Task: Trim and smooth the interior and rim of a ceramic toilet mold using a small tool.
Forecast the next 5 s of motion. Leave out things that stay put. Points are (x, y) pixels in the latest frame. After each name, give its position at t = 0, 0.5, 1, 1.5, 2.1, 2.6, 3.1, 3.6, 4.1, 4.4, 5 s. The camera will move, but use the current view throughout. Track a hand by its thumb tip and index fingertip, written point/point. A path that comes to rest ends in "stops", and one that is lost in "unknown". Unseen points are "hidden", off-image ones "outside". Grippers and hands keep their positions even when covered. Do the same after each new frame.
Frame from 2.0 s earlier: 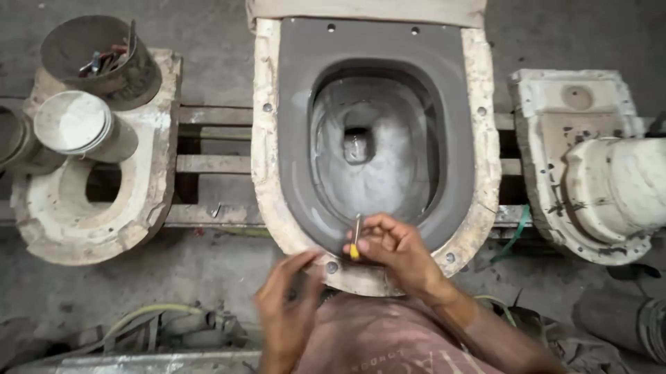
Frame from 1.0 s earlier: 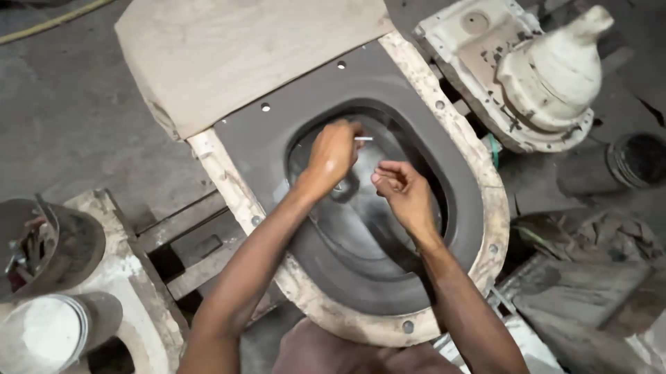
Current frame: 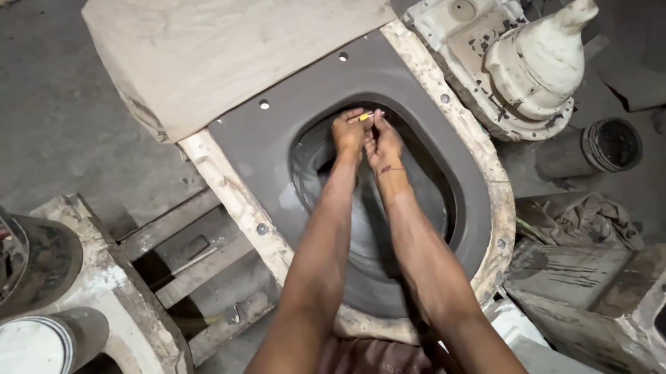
small metal trimming tool with yellow end: (364, 116) (367, 111) (371, 111) (376, 105) (375, 107) (375, 108) (375, 109) stops
left hand: (369, 118)/(362, 110) (370, 111)/(364, 108) (374, 112)/(366, 111) (381, 107)/(375, 107) (381, 108)/(374, 106) (380, 109)/(374, 107) (381, 110)/(374, 108) (384, 110)/(377, 109) stops
right hand: (378, 111)/(373, 113) (380, 113)/(377, 109) (383, 116)/(378, 113) (384, 137)/(381, 129) (384, 144)/(377, 137) (380, 150)/(374, 141) (378, 148)/(372, 148) (379, 148)/(372, 149) (397, 129)/(394, 134) (391, 122)/(385, 136) (390, 125)/(391, 135)

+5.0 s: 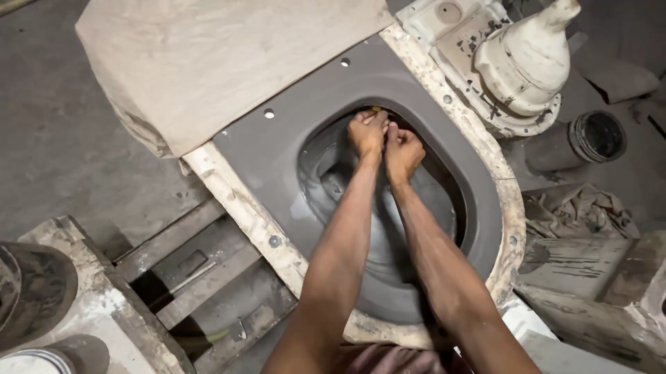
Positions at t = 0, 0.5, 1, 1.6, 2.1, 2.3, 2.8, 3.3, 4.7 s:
small metal trimming tool with yellow end: (380, 110) (381, 109) (379, 112) (379, 107) (383, 107) (383, 107) (382, 110) (381, 116) (375, 124)
left hand: (383, 112)/(378, 110) (385, 111)/(377, 113) (383, 110)/(377, 112) (382, 105)/(379, 111) (386, 107)/(381, 111) (386, 105)/(382, 111) (384, 110)/(379, 115) (382, 114)/(375, 119) (376, 119)/(369, 124)
right hand: (393, 122)/(394, 133) (395, 122)/(394, 131) (393, 125)/(395, 130) (394, 122)/(397, 127) (399, 123)/(398, 127) (397, 123)/(398, 128) (395, 124)/(396, 129) (392, 131)/(393, 134) (384, 136)/(384, 141)

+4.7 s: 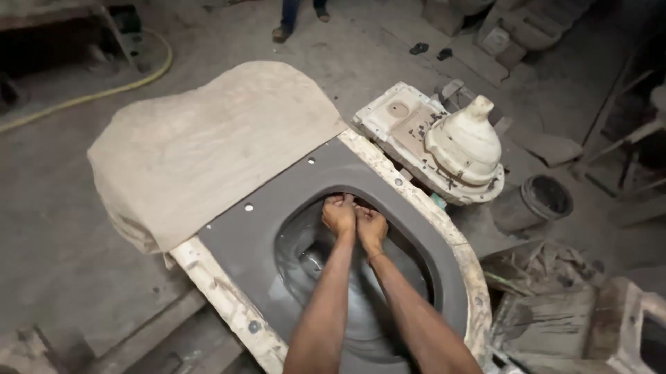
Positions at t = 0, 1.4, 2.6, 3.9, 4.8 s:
small metal trimming tool with yellow end: (350, 197) (352, 197) (349, 194) (349, 203) (345, 240)
left hand: (350, 193)/(344, 198) (354, 196)/(346, 198) (350, 192)/(342, 192) (342, 195)/(342, 201) (334, 251)/(330, 251)
right hand: (358, 207)/(360, 211) (360, 206)/(363, 208) (359, 203)/(362, 207) (353, 209)/(354, 202) (347, 243)/(342, 235)

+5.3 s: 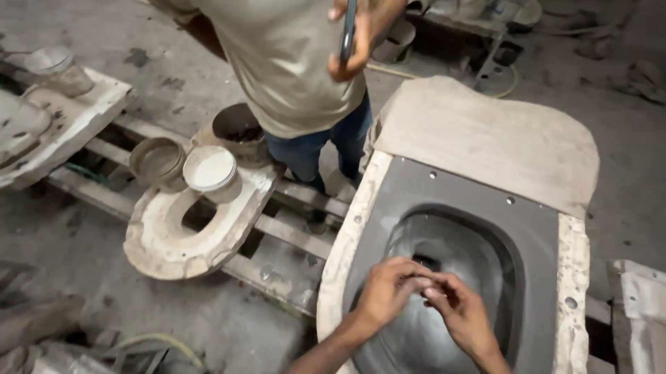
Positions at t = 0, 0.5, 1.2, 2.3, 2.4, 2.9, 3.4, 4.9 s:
small metal trimming tool with yellow end: (440, 273) (429, 286) (428, 244) (433, 237) (433, 238) (434, 242) (435, 244) (446, 252)
left hand: (427, 280)/(433, 273) (407, 275)/(410, 265) (418, 243)/(421, 226) (425, 237)/(426, 219) (425, 243)/(426, 220) (424, 245)/(425, 223) (423, 239)/(425, 226) (434, 250)/(426, 236)
right hand: (434, 289)/(429, 276) (418, 287)/(414, 276) (428, 255)/(425, 241) (431, 244)/(430, 230) (431, 245)/(429, 232) (431, 247)/(428, 234) (430, 248)/(430, 234) (453, 261)/(447, 245)

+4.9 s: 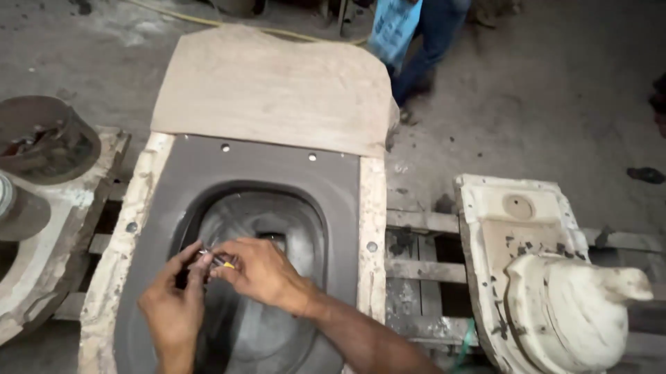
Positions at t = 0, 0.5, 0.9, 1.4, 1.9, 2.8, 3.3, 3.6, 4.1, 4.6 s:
small metal trimming tool with yellow end: (219, 260) (215, 257) (215, 256) (214, 259) (217, 258) (219, 258) (219, 258) (216, 257) (214, 256) (201, 256)
left hand: (204, 260)/(197, 243) (199, 260)/(190, 245) (198, 257)/(189, 245) (198, 259)/(193, 247) (197, 256)/(190, 245) (197, 260)/(186, 256) (199, 257)/(189, 256) (197, 254)/(189, 257) (195, 255)/(185, 253) (186, 259)/(174, 248)
right hand: (218, 272)/(214, 252) (213, 272)/(214, 250) (213, 271)/(214, 250) (210, 272)/(216, 252) (211, 270)/(217, 256) (214, 269)/(220, 255) (213, 268)/(218, 253) (213, 267)/(217, 253) (211, 266)/(216, 252) (212, 264)/(209, 232)

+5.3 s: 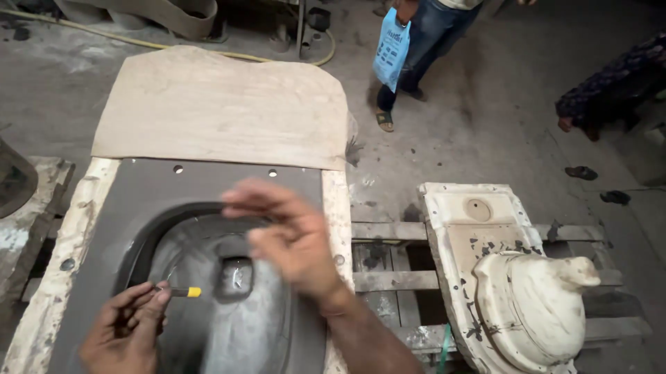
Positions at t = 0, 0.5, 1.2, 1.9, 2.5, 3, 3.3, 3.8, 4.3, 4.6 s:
small metal trimming tool with yellow end: (180, 291) (167, 306) (178, 294) (177, 294) (178, 292) (178, 292) (177, 289) (188, 295) (173, 299) (164, 301)
left hand: (159, 295)/(146, 287) (154, 303)/(142, 295) (154, 300)/(142, 302) (153, 296)/(150, 300) (155, 300)/(152, 303) (154, 301)/(148, 302) (138, 296)/(135, 301) (165, 306)/(160, 299) (163, 290)/(152, 276) (167, 300)/(157, 297)
right hand: (255, 238)/(244, 188) (191, 317)/(160, 283) (183, 309)/(176, 288) (183, 308)/(184, 290) (184, 302)/(186, 286) (186, 298)/(186, 284) (188, 297)/(187, 282) (193, 308)/(190, 286) (185, 301)/(185, 281) (171, 321)/(168, 309)

